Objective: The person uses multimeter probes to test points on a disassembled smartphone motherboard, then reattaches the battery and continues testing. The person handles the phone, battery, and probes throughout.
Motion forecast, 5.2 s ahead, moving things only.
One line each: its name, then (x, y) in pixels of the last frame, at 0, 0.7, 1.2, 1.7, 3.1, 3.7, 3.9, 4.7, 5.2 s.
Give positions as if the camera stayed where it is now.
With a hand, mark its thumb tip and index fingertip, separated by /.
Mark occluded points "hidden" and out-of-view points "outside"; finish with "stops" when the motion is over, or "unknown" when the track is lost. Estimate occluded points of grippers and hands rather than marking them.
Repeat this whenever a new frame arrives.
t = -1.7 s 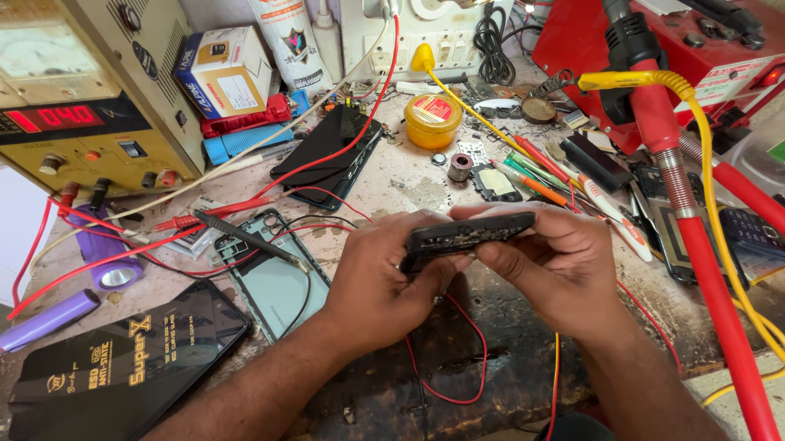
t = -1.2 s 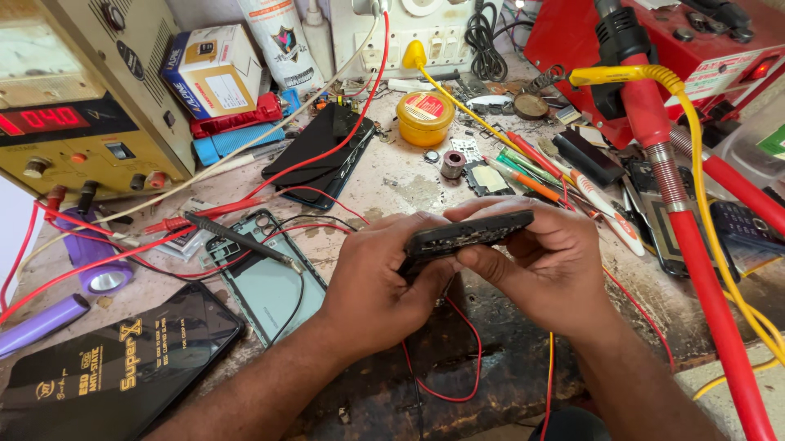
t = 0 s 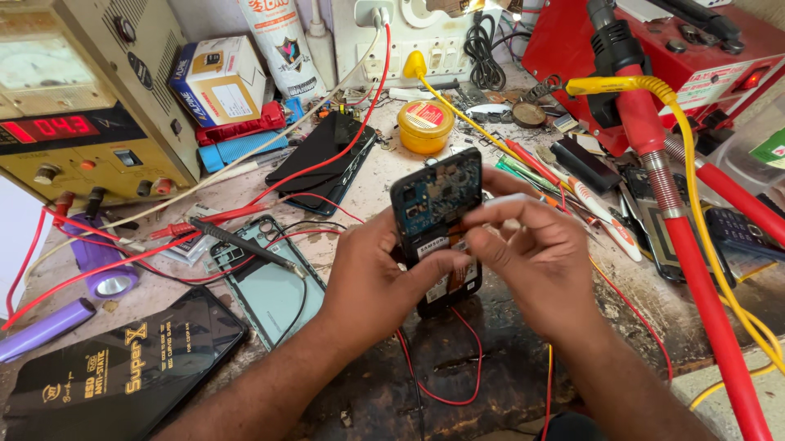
black smartphone with exposed motherboard and battery: (442, 233) (440, 238) (447, 233) (454, 231) (447, 241) (445, 235) (445, 237) (470, 212) (474, 200)
left hand: (463, 260)/(451, 219) (449, 238)/(458, 216) (458, 245)/(463, 215) (460, 260)/(454, 242) (455, 257)/(454, 231) (452, 253)/(441, 245) (452, 254)/(442, 232) (481, 224)/(473, 213) (491, 200)/(486, 172)
right hand: (477, 239)/(471, 228) (483, 235)/(500, 210) (491, 231)/(518, 212) (492, 238)/(517, 197) (484, 246)/(497, 209) (479, 243)/(488, 209) (478, 242)/(490, 210) (502, 209)/(516, 170) (516, 193)/(523, 147)

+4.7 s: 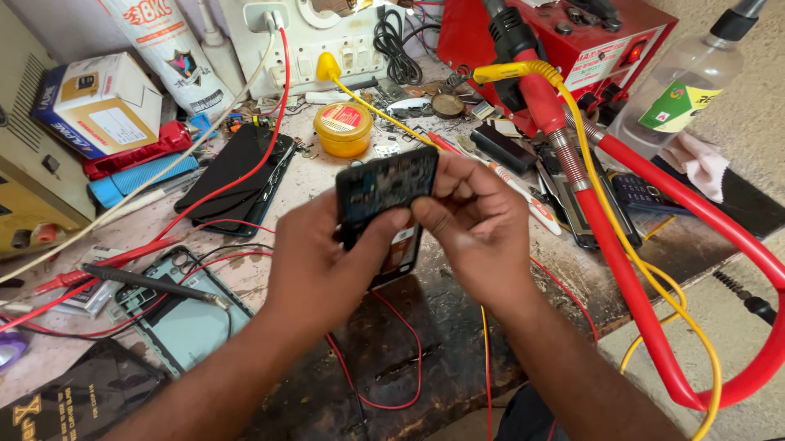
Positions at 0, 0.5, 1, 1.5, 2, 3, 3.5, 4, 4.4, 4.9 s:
black smartphone with exposed motherboard and battery: (385, 214) (387, 201) (397, 202) (397, 203) (402, 207) (410, 222) (414, 221) (415, 224) (417, 217) (398, 194)
left hand: (396, 224)/(388, 214) (399, 199)/(393, 172) (402, 200)/(405, 181) (388, 197)/(398, 172) (398, 204)/(405, 181) (404, 183)/(402, 185) (408, 187)/(405, 188) (414, 187)/(407, 189) (416, 196)/(412, 172) (411, 224)/(405, 191)
right hand: (416, 206)/(421, 166) (427, 188)/(426, 142) (430, 179)/(433, 146) (440, 173)/(430, 140) (434, 178)/(431, 152) (447, 180)/(443, 161) (445, 180)/(445, 164) (445, 179)/(446, 169) (445, 175)/(449, 164) (444, 167)/(432, 145)

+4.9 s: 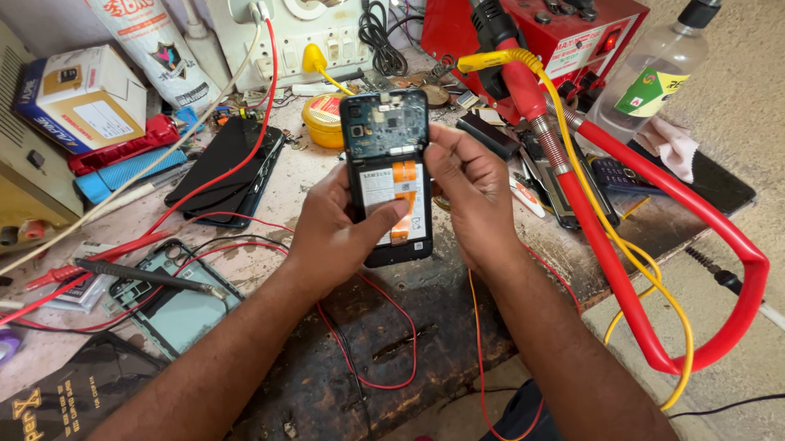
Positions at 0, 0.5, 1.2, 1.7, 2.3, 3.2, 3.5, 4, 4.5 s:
black smartphone with exposed motherboard and battery: (389, 179) (377, 189) (380, 174) (380, 173) (391, 180) stops
left hand: (402, 207)/(396, 176) (373, 173)/(386, 167) (361, 148)/(325, 113) (374, 105)/(346, 98) (406, 118)/(366, 100) (407, 116)/(371, 96) stops
right hand: (433, 152)/(420, 131) (400, 175)/(411, 133) (394, 191)/(383, 162) (393, 190)/(389, 158) (423, 174)/(416, 167) stops

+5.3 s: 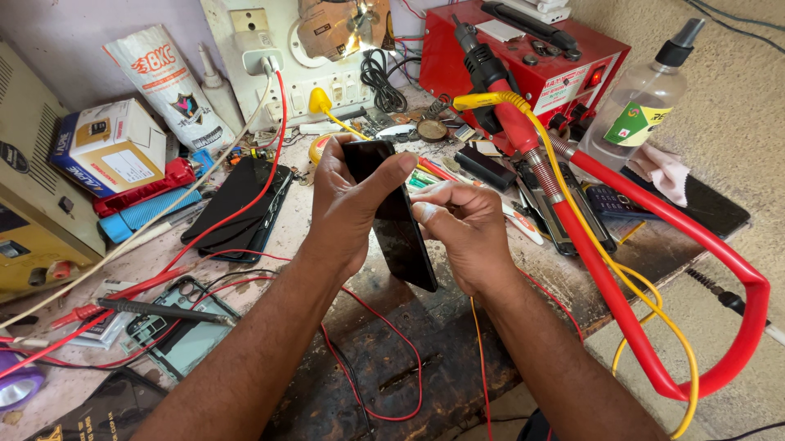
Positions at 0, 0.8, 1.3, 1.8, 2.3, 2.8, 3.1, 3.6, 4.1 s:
black smartphone with exposed motherboard and battery: (392, 218) (394, 217) (394, 217) (394, 218) (393, 218) (393, 217) (393, 218) (357, 181) (370, 173)
left hand: (404, 159)/(375, 140) (407, 160)/(374, 141) (408, 160)/(375, 142) (408, 160)/(373, 143) (410, 160)/(374, 146) (410, 160)/(371, 147) (411, 160)/(373, 149) (340, 112)/(311, 120) (329, 123)/(334, 112)
right hand: (418, 208)/(418, 203) (419, 208)/(418, 203) (420, 210)/(420, 203) (419, 209)/(419, 204) (420, 210)/(419, 205) (420, 209)/(418, 206) (423, 209)/(420, 207) (380, 237)/(374, 214) (400, 219)/(387, 200)

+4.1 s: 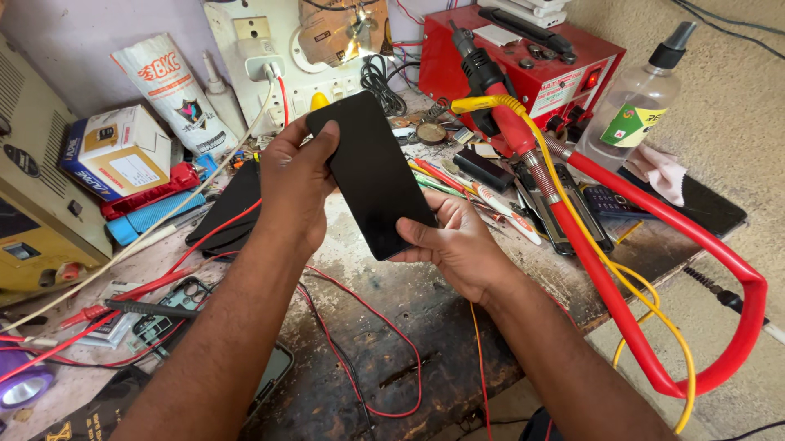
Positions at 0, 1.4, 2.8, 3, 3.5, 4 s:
black smartphone with exposed motherboard and battery: (372, 175) (342, 214) (368, 230) (368, 240) (369, 236) (373, 187)
left hand: (331, 127)/(336, 116) (265, 121)/(202, 95) (314, 160)/(373, 165) (336, 167)/(374, 170) (343, 171)/(378, 175) (340, 190)/(380, 169)
right hand: (400, 220)/(388, 202) (371, 258)/(360, 197) (306, 161)/(309, 83) (282, 180)/(291, 88) (286, 205)/(276, 98) (279, 257)/(258, 155)

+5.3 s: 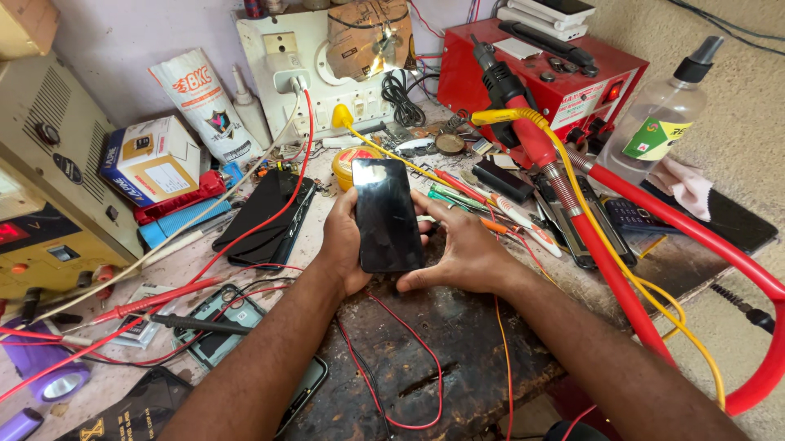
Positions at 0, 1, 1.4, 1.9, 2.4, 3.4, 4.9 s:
black smartphone with exposed motherboard and battery: (388, 216) (387, 212) (388, 212) (389, 213) (389, 197) (414, 233) (414, 239)
left hand: (361, 186)/(409, 190) (353, 182)/(409, 186) (355, 182)/(411, 189) (356, 182)/(411, 188) (353, 174)/(386, 179) (410, 203)/(423, 201) (409, 200)/(422, 212)
right hand: (401, 291)/(407, 190) (404, 293)/(409, 183) (404, 292)/(408, 183) (405, 293)/(409, 185) (401, 278)/(403, 202) (439, 197)/(430, 204) (433, 204)/(430, 215)

